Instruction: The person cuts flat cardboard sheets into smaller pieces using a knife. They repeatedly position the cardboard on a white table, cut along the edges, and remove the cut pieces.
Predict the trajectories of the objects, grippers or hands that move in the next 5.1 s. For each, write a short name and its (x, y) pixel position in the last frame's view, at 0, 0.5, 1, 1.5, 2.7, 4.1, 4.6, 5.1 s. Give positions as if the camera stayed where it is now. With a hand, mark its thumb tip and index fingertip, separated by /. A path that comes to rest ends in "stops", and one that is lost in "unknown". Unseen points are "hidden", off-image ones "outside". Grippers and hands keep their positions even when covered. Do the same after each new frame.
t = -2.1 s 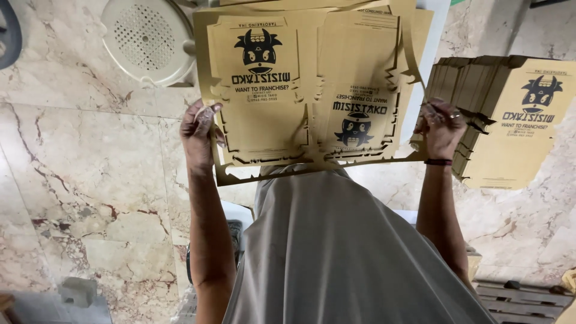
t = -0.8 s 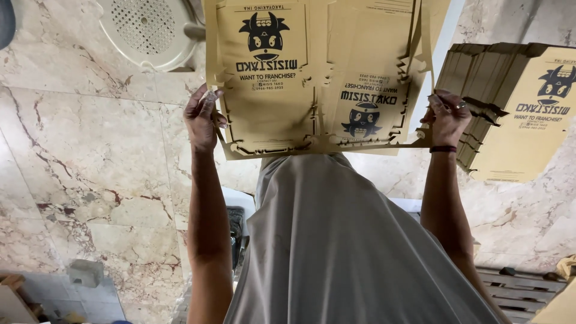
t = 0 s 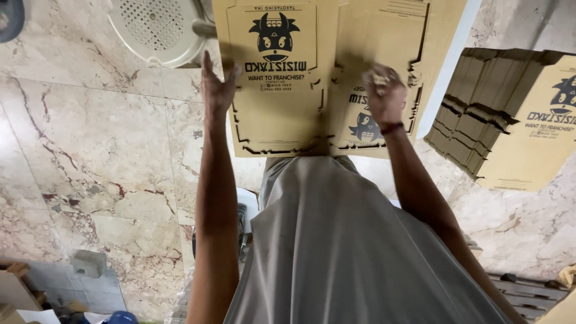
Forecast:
left hand: (238, 66)/(203, 50) (235, 60)/(230, 47) (270, 62)/(258, 36) (283, 39)/(280, 10) outside (251, 123)/(243, 120) (247, 122)/(243, 120) (241, 125)/(240, 128)
right hand: (369, 72)/(372, 64) (330, 49)/(335, 52) (323, 60)/(327, 59) (330, 61)/(327, 58) (325, 65)/(325, 65) (408, 136)/(410, 136) (408, 138)/(411, 138) (411, 139)/(414, 140)

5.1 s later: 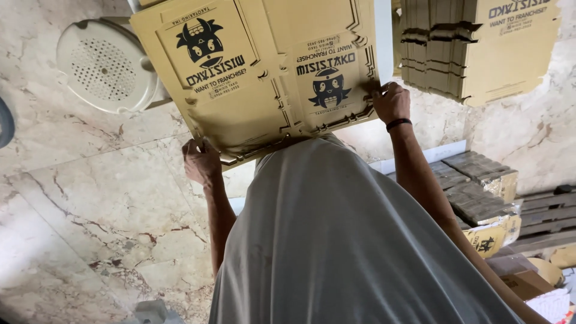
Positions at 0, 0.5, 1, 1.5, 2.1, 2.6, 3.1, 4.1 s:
left hand: (205, 140)/(205, 143) (207, 139)/(204, 146) (206, 142)/(203, 146) (208, 139)/(203, 146) (208, 140)/(201, 143) (208, 138)/(202, 142) (208, 140)/(203, 144) (184, 114)/(175, 80)
right hand: (377, 90)/(381, 90) (374, 90)/(383, 87) (378, 93)/(383, 93) (391, 101)/(374, 114) (388, 100)/(380, 112) (359, 111)/(349, 126) (394, 90)/(383, 93) (360, 48)/(348, 26)

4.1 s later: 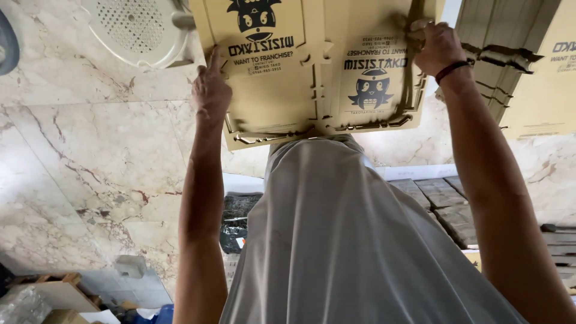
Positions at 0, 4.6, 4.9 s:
cardboard offcut frame: (317, 54) hidden (381, 43)
left hand: (217, 83)/(216, 45) (323, 26)/outside (224, 49)/(233, 6)

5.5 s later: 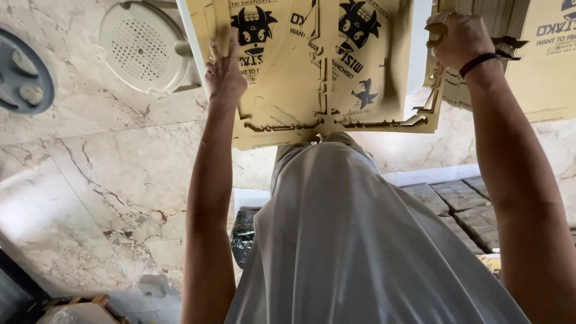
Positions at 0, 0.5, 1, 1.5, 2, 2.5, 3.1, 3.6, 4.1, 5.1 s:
cardboard offcut frame: (328, 50) (328, 49) (330, 45) (334, 47) (335, 47) (341, 42) (339, 36) (339, 39) (336, 31) (340, 47)
left hand: (232, 82)/(230, 33) (324, 97)/(319, 100) (336, 91)/(326, 92) (321, 93)/(348, 102) (241, 66)/(218, 23) (235, 58)/(227, 40) (242, 52)/(236, 52) outside outside (245, 89)/(257, 61)
right hand: (441, 49)/(426, 25) (461, 43)/(440, 18) (464, 51)/(449, 24) (459, 45)/(440, 20) (452, 43)/(438, 22) (459, 47)/(438, 22) (458, 44)/(439, 25) (458, 42)/(436, 23) (450, 46)/(437, 23) (450, 45)/(437, 26)

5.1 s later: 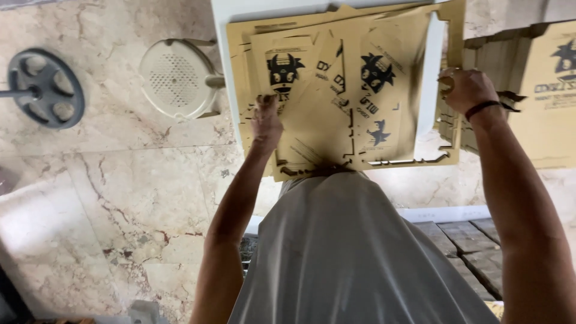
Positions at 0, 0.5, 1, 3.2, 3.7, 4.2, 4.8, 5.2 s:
cardboard offcut frame: (353, 90) (345, 90) (352, 83) outside outside stops
bunch of printed cardboard box blanks: (320, 103) (320, 103) (320, 103) (320, 103) (320, 103) (324, 100) (319, 115) (311, 123)
left hand: (264, 120)/(278, 97) (266, 118)/(279, 103) (243, 106)/(269, 89) outside outside (300, 103)/(283, 76) (321, 169)/(295, 141) (324, 55)/(310, 9)
right hand: (450, 94)/(439, 78) (456, 95)/(445, 81) (522, 91)/(499, 74) unknown

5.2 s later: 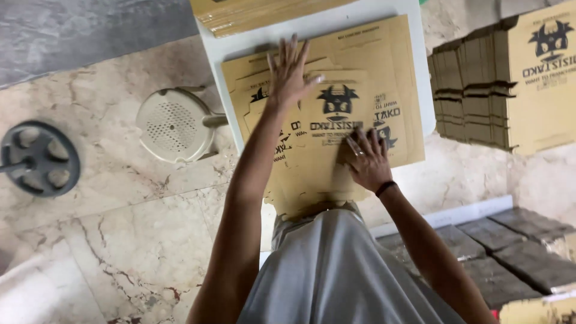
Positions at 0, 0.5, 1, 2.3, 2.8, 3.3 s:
bunch of printed cardboard box blanks: (320, 144) (305, 138) (314, 132) (333, 122) (333, 121) (407, 131)
left hand: (325, 77)/(306, 39) (289, 107)/(272, 70) (257, 114)/(258, 107) (263, 91)/(263, 61) (267, 95)/(257, 76) (354, 89)/(365, 67)
right hand: (346, 164)/(348, 137) (347, 194)/(347, 200) (335, 198)/(333, 201) (385, 168)/(402, 152) (389, 167)/(395, 160) (458, 189)/(456, 192)

